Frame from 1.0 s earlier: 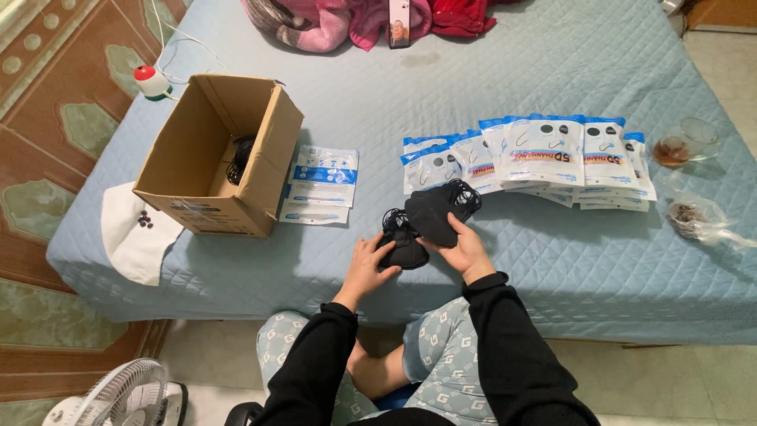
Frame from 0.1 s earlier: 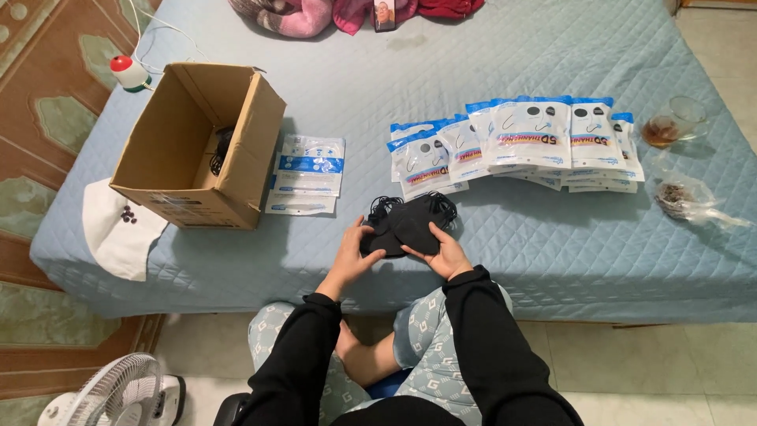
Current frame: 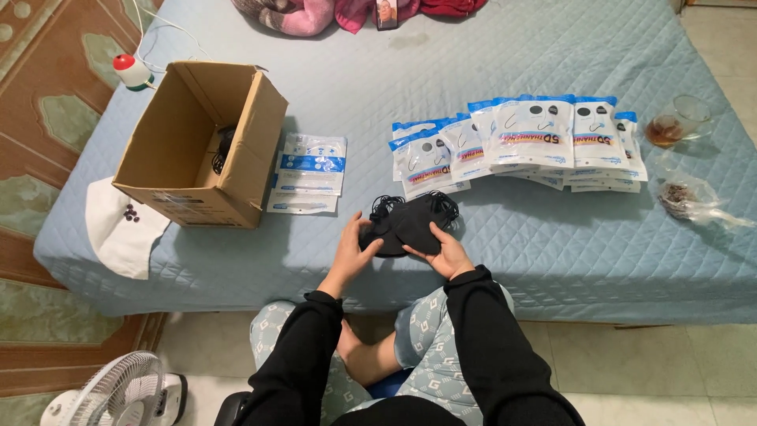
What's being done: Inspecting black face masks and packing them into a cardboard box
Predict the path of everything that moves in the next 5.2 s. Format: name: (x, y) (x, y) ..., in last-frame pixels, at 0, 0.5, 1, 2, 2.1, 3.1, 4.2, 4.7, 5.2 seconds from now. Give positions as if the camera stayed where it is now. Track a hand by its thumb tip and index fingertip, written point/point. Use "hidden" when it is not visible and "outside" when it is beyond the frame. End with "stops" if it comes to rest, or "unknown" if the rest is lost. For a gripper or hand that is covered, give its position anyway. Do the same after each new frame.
stack of black face masks: (419, 224) (420, 221) (420, 222) (439, 214) (439, 215) (437, 216) (439, 218) (421, 223) (422, 223)
left hand: (383, 244)/(371, 224) (401, 230)/(391, 207) (396, 228)/(393, 225) (337, 221)/(331, 205) (343, 226)/(340, 210) (358, 238)/(359, 221) (393, 262)/(370, 211) (394, 258)/(376, 213) (394, 258)/(376, 215)
right hand: (429, 222)/(416, 221) (429, 222)/(416, 219) (427, 221)/(416, 220) (451, 211)/(441, 211) (451, 212)/(441, 212) (448, 214)/(437, 213) (451, 215)/(443, 215) (434, 220)/(424, 215) (433, 220)/(425, 214)

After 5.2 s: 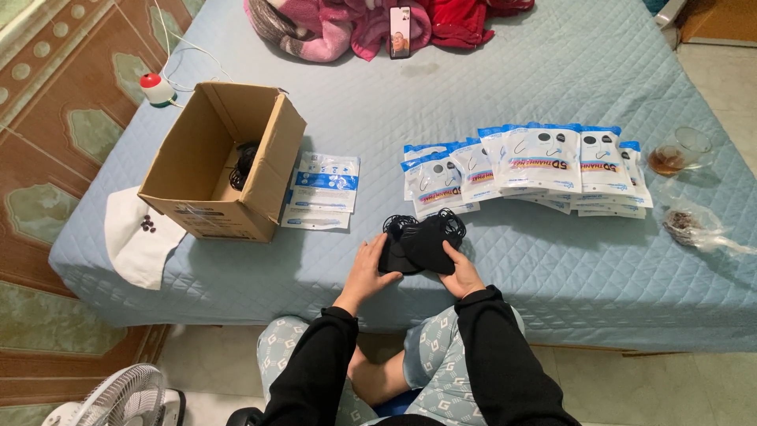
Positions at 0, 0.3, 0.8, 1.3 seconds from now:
stack of black face masks: (431, 241) (430, 242) (431, 242) (453, 241)
right hand: (442, 239)/(433, 233) (441, 240)/(433, 233) (442, 239)/(433, 233) (472, 244)/(456, 235)

